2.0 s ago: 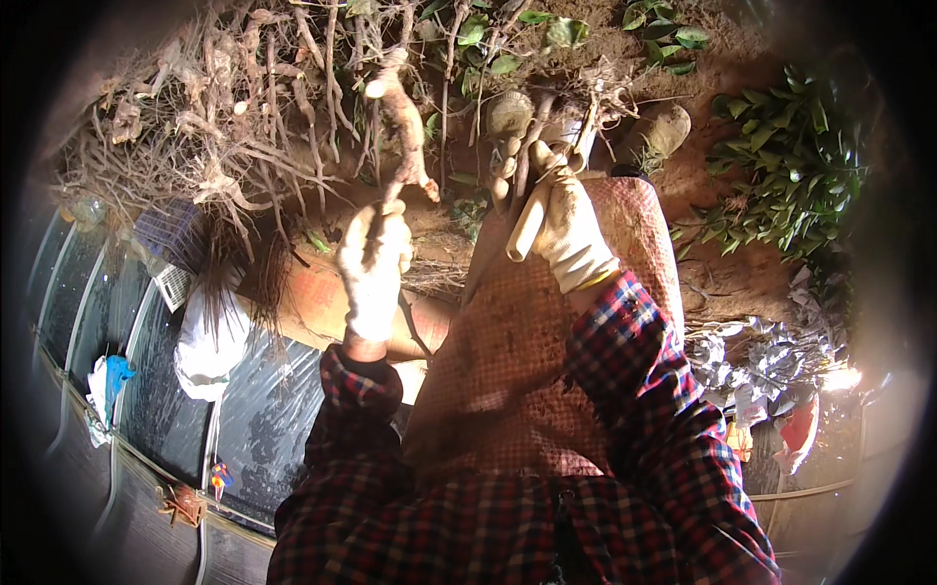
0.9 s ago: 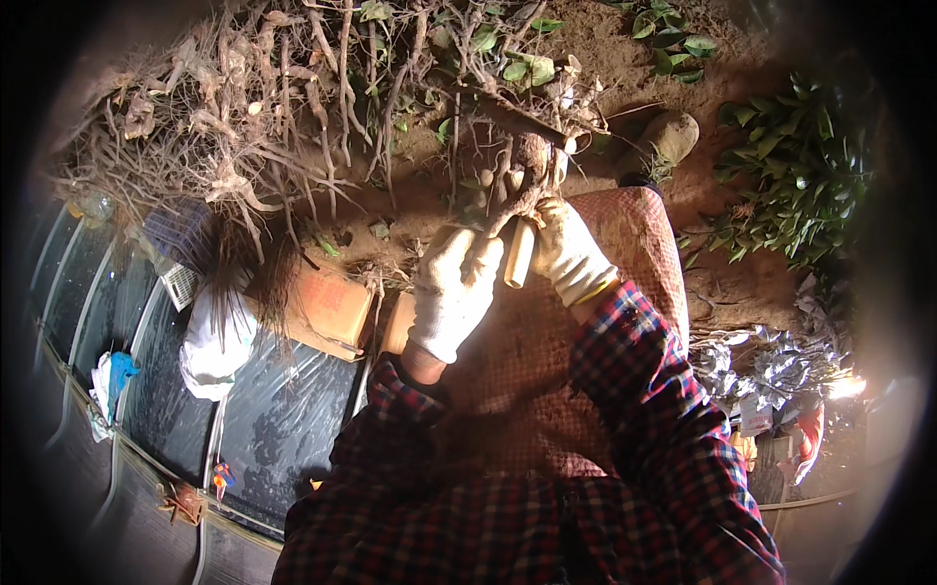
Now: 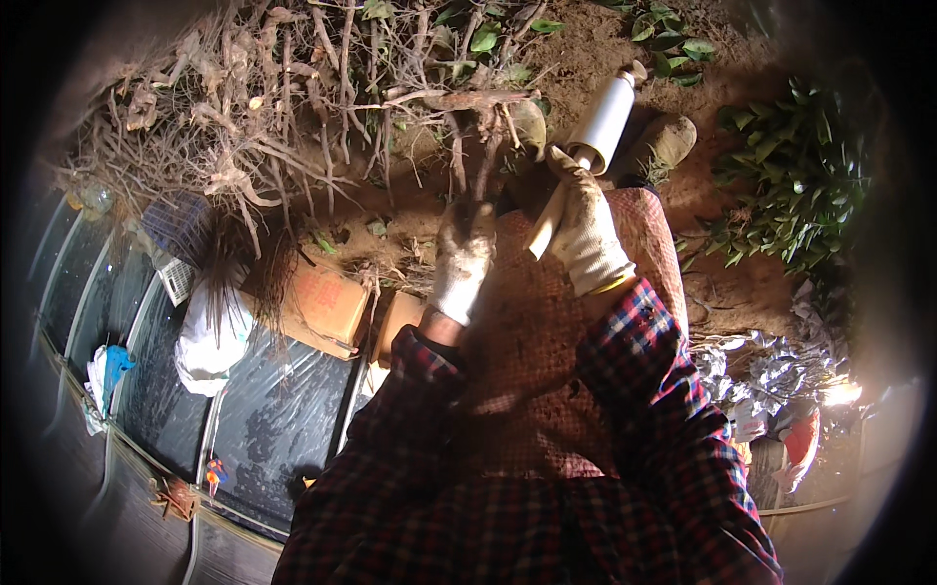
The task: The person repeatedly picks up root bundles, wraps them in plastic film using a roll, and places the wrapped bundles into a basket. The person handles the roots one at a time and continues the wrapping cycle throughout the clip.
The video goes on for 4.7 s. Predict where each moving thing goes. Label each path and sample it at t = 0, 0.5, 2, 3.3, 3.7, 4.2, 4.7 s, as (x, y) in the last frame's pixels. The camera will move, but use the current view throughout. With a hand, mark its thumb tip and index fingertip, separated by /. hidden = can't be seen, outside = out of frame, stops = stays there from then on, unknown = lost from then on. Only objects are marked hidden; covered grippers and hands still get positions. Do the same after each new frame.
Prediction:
plastic film roll on wooden handle: (602, 123) (647, 155) (839, 296) (835, 293) (834, 288) hidden hidden
left hand: (480, 205)/(482, 208) (470, 237)/(469, 228) unknown
right hand: (551, 157)/(531, 154) (610, 193)/(593, 185) (819, 323)/(820, 320) (824, 311)/(814, 295) (821, 293)/(814, 280) unknown

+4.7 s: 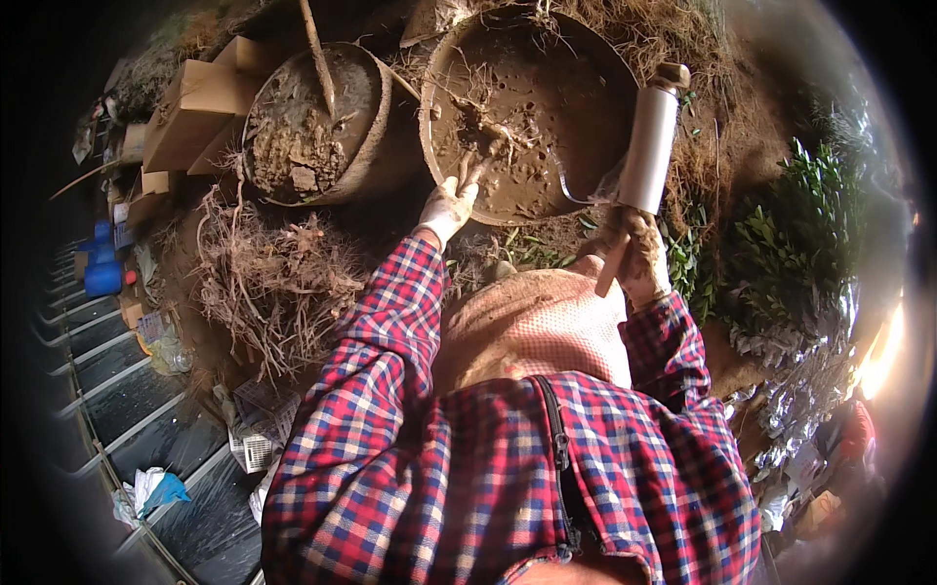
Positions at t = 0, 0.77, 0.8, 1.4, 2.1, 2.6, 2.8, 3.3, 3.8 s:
plastic film roll on wooden handle: (649, 149) (542, 141) (539, 141) (534, 122) (528, 42) (543, 132) (514, 193) (553, 131) (502, 79)
sapling bundle with thick T-shaped root: (483, 149) (489, 158) (487, 159) (486, 159) (521, 129) (506, 120) (451, 103) (472, 124) (519, 138)
left hand: (475, 182)/(463, 189) (488, 194)/(503, 209) (482, 190)/(499, 210) (455, 178)/(503, 180) (505, 194)/(510, 210) (463, 192)/(446, 184) (419, 175)/(398, 161) (424, 185)/(402, 172) (431, 194)/(410, 159)
right hand: (636, 218)/(622, 204) (527, 210)/(519, 192) (523, 211)/(516, 193) (529, 203)/(507, 176) (610, 66)/(611, 43) (599, 134)/(606, 130) (581, 177)/(582, 159) (624, 117)/(621, 118) (584, 72)/(580, 67)

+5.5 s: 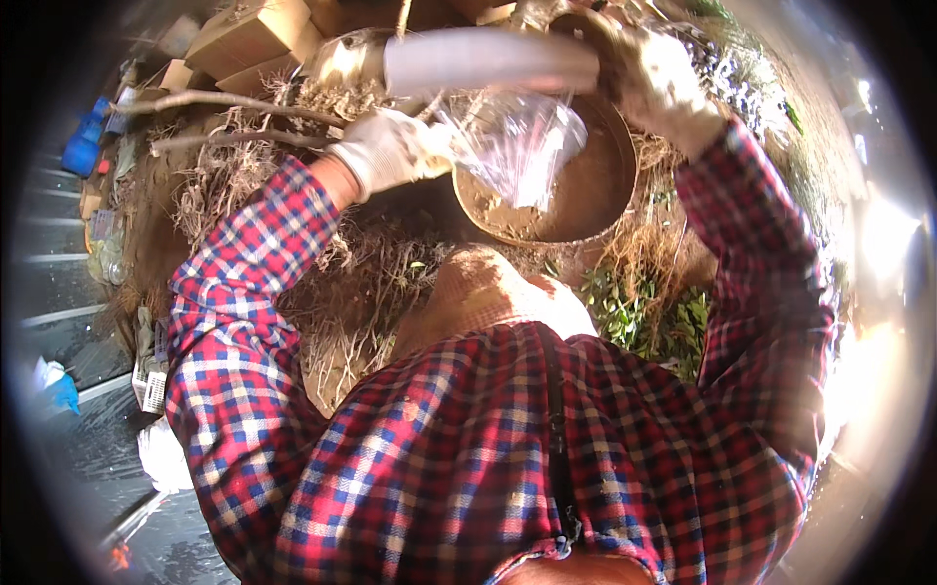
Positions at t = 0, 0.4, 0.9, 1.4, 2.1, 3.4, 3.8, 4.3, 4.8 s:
plastic film roll on wooden handle: (490, 63) (548, 149) (500, 174) (508, 203) (409, 268) (718, 331) (490, 484) (429, 466) (475, 468)
sapling bundle with thick T-shaped root: (509, 146) (558, 196) (484, 95) (471, 112) (572, 168) (603, 337) (506, 283) (721, 493) hidden
left hand: (404, 120)/(423, 104) (477, 172)/(483, 150) (390, 137)/(371, 107) (400, 157)/(396, 160) (480, 245)/(475, 259) (523, 339)/(529, 314) (458, 279)/(462, 263) (724, 458)/(745, 461) (572, 420)/(580, 414)
right hand: (603, 104)/(587, 84) (601, 154)/(589, 140) (561, 160)/(555, 171) (578, 203)/(563, 143) (506, 250)/(495, 224) (698, 331)/(691, 331) (497, 478)/(493, 476) (451, 460)/(448, 460) (466, 464)/(464, 467)

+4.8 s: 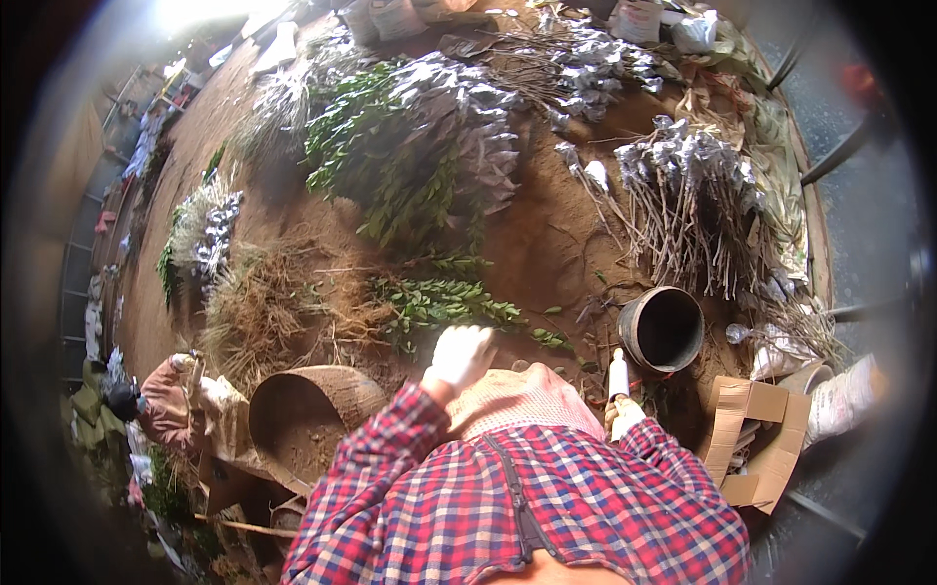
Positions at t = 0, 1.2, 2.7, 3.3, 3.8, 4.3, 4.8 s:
plastic film roll on wooden handle: (618, 377) (413, 443) (437, 449) (435, 449) (434, 448) (427, 438) (423, 448)
sapling bundle with slender stems and fibrous roots: hidden hidden (460, 465) (441, 473) (440, 461) (428, 448) (427, 456)
left hand: (494, 350)/(485, 343) (523, 496)/(526, 495) (478, 456)/(480, 465) (468, 476)/(469, 482) (474, 469)/(478, 461) (465, 452)/(470, 454) (465, 479)/(463, 479)
right hand: (615, 387)/(618, 390) (427, 437)/(434, 444) (443, 448)/(451, 454) (447, 454)/(451, 455) (450, 455)/(456, 456) (442, 446)/(448, 447) (435, 454)/(441, 455)

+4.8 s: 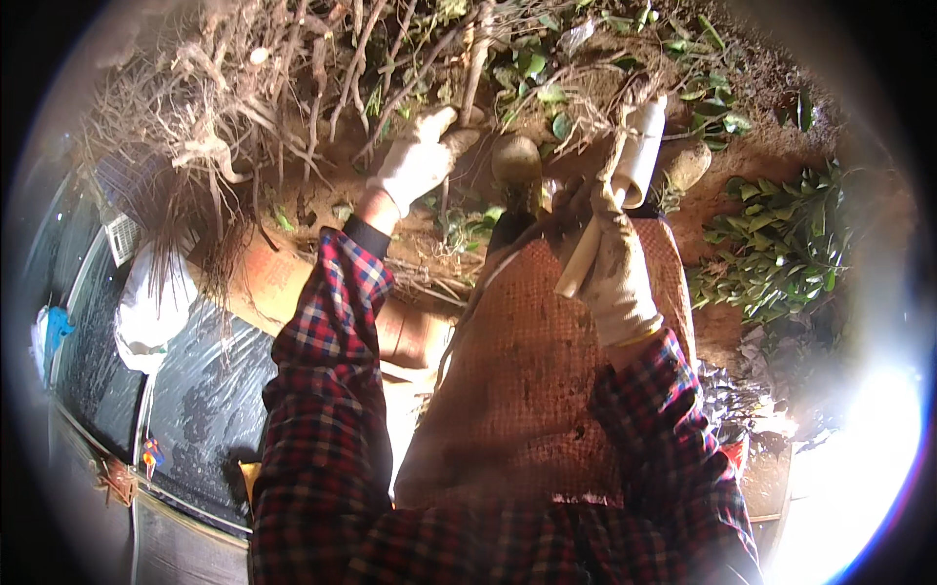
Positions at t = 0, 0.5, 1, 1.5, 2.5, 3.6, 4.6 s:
plastic film roll on wooden handle: (638, 154) (642, 151) (638, 153) (642, 140) (634, 132) (623, 135) (828, 330)
sapling bundle with slender stems and fibrous roots: (612, 154) (619, 151) (608, 158) (586, 115) (576, 106) (542, 110) hidden
left hand: (467, 135)/(459, 109) (494, 96)/(486, 82) (526, 132)/(518, 109) (513, 180)/(512, 161) (504, 224)/(495, 195) (494, 205)/(463, 181) unknown
right hand: (606, 193)/(589, 182) (608, 183)/(588, 171) (604, 186)/(585, 177) (599, 175)/(581, 165) (588, 193)/(579, 175) (586, 180)/(572, 174) (792, 371)/(789, 346)

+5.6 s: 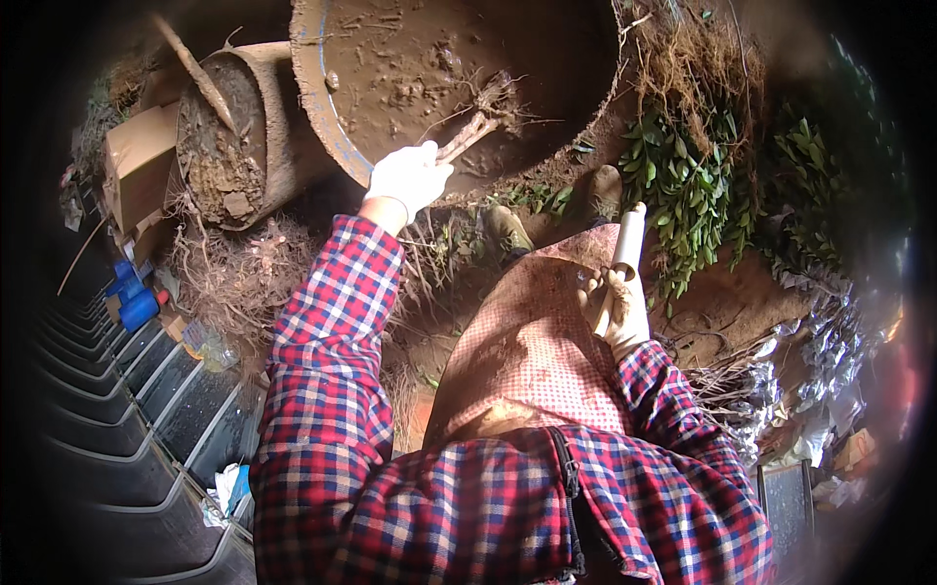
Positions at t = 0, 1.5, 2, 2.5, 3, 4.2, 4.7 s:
plastic film roll on wooden handle: (628, 243) (622, 251) (630, 242) (656, 172) (455, 27) outside (361, 131)
sapling bundle with slender stems and fibrous roots: (480, 123) (493, 126) (458, 141) (435, 137) (365, 126) (208, 126) (261, 139)
left hand: (449, 165)/(429, 156) (461, 137)/(456, 114) (409, 183)/(392, 172) (397, 203)/(417, 214) (336, 209)/(391, 204) (253, 237)/(304, 223) (278, 204)/(312, 206)
right hand: (611, 272)/(613, 264) (606, 279)/(600, 273) (609, 262)/(612, 256) (634, 251)/(608, 229) (450, 146)/(448, 121) outside (421, 63)/(379, 36)

